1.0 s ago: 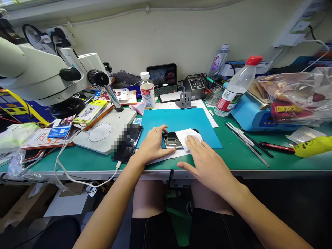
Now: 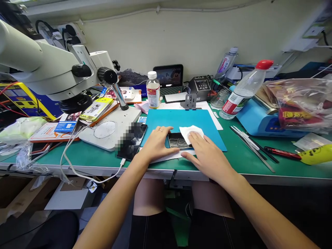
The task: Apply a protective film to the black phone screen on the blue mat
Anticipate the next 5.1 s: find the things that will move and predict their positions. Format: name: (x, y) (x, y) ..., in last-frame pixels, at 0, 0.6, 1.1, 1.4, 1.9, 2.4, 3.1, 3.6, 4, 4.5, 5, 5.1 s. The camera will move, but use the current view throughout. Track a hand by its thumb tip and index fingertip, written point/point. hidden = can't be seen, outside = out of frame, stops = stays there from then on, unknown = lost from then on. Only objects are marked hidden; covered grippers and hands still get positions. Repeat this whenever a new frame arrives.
white cleaning wipe: (191, 134) (186, 134) (183, 135) (179, 141) (185, 142) (187, 144) (193, 135) (189, 141) (191, 137) (183, 142) (184, 143) (189, 134)
left hand: (179, 148)/(175, 130) (180, 149)/(177, 130) (180, 149)/(178, 129) (183, 157)/(183, 140) (176, 140)/(181, 138) (180, 143)/(184, 144) (180, 142)/(183, 142) (181, 144)/(181, 146) (170, 147)/(173, 136) (172, 150)/(178, 144) (176, 152)/(180, 142) (185, 153)/(190, 141)
right hand: (180, 155)/(185, 135) (176, 153)/(180, 135) (174, 153)/(176, 136) (171, 166)/(171, 142) (177, 163)/(179, 141) (179, 166)/(178, 144) (183, 156)/(187, 137) (174, 159)/(178, 143) (183, 154)/(182, 140) (178, 166)/(176, 145) (179, 162)/(178, 142) (180, 154)/(179, 138)

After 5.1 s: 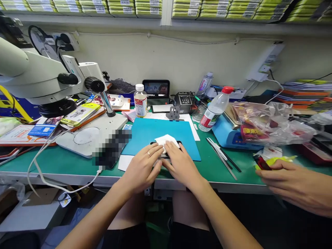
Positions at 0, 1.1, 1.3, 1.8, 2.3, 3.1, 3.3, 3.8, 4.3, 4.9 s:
white cleaning wipe: (167, 143) (161, 148) (163, 146) (163, 149) (163, 147) (163, 148) (163, 148) (168, 147) (168, 150) (164, 146)
left hand: (160, 161)/(166, 150) (170, 171)/(161, 150) (170, 168)/(161, 149) (164, 174)/(158, 155) (165, 171)/(158, 152) (166, 171)/(158, 152) (165, 169)/(159, 152) (169, 171)/(167, 150) (164, 172)/(167, 151) (158, 167)/(162, 150)
right hand: (158, 162)/(159, 146) (155, 167)/(156, 149) (156, 166)/(157, 148) (158, 169)/(159, 150) (157, 168)/(159, 150) (157, 168)/(158, 151) (159, 169)/(159, 151) (161, 170)/(159, 148) (156, 170)/(159, 149) (152, 167)/(156, 146)

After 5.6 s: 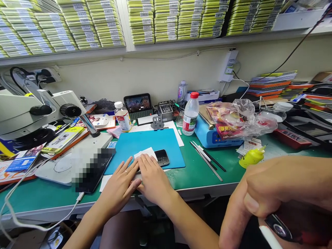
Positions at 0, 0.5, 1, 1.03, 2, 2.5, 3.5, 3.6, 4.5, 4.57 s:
white cleaning wipe: (145, 156) (145, 156) (142, 153) (142, 153) (142, 156) (142, 155) (155, 155) (154, 153) (143, 158) (143, 159)
right hand: (134, 181)/(138, 158) (136, 180)/(138, 158) (135, 176)/(138, 155) (135, 176)/(139, 155) (136, 179)/(133, 158) (127, 183)/(136, 157) (148, 181)/(151, 157) (144, 179)/(150, 155) (130, 189)/(139, 162) (131, 189)/(140, 162)

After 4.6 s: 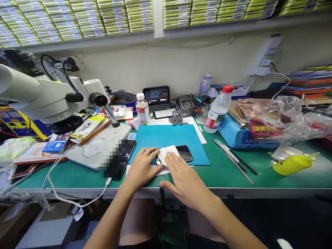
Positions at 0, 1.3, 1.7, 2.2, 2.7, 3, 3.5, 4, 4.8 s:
white cleaning wipe: (168, 154) (164, 149) (169, 151) (164, 149) (163, 152) stops
left hand: (161, 164)/(161, 151) (159, 163)/(159, 144) (161, 164)/(161, 147) (157, 164)/(161, 150) stops
right hand: (158, 183)/(163, 157) (151, 171)/(159, 149) (154, 171)/(164, 151) (147, 171)/(157, 150) (148, 172)/(157, 151) (148, 173)/(157, 151) (149, 175)/(158, 151) (149, 175)/(157, 152) (147, 173)/(157, 151)

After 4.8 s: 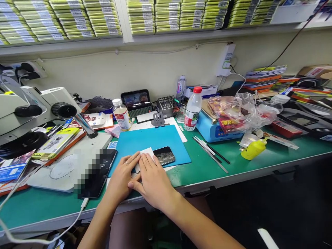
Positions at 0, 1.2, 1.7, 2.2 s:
white cleaning wipe: (146, 156) (152, 162) (159, 157) (162, 156)
white cigarette: (268, 239) hidden hidden (220, 160)
left hand: (141, 168)/(143, 155) (148, 166)/(154, 157) (171, 172)/(165, 153) (179, 174)/(166, 153)

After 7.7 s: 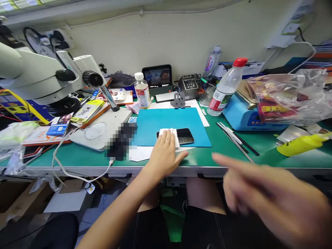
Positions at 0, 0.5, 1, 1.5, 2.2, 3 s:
white cleaning wipe: (169, 137) (170, 136) (168, 134) (165, 136) (165, 133) (187, 129)
left hand: (189, 150)/(174, 132) (193, 151)/(179, 132) (187, 145)/(174, 129) (165, 141)/(166, 129) (152, 141)/(156, 128) (163, 147)/(160, 128)
right hand: (216, 157)/(202, 145) (192, 125)/(185, 122) (185, 130)/(180, 128) (170, 146)/(166, 130) (155, 160)/(157, 133) (176, 150)/(179, 127)

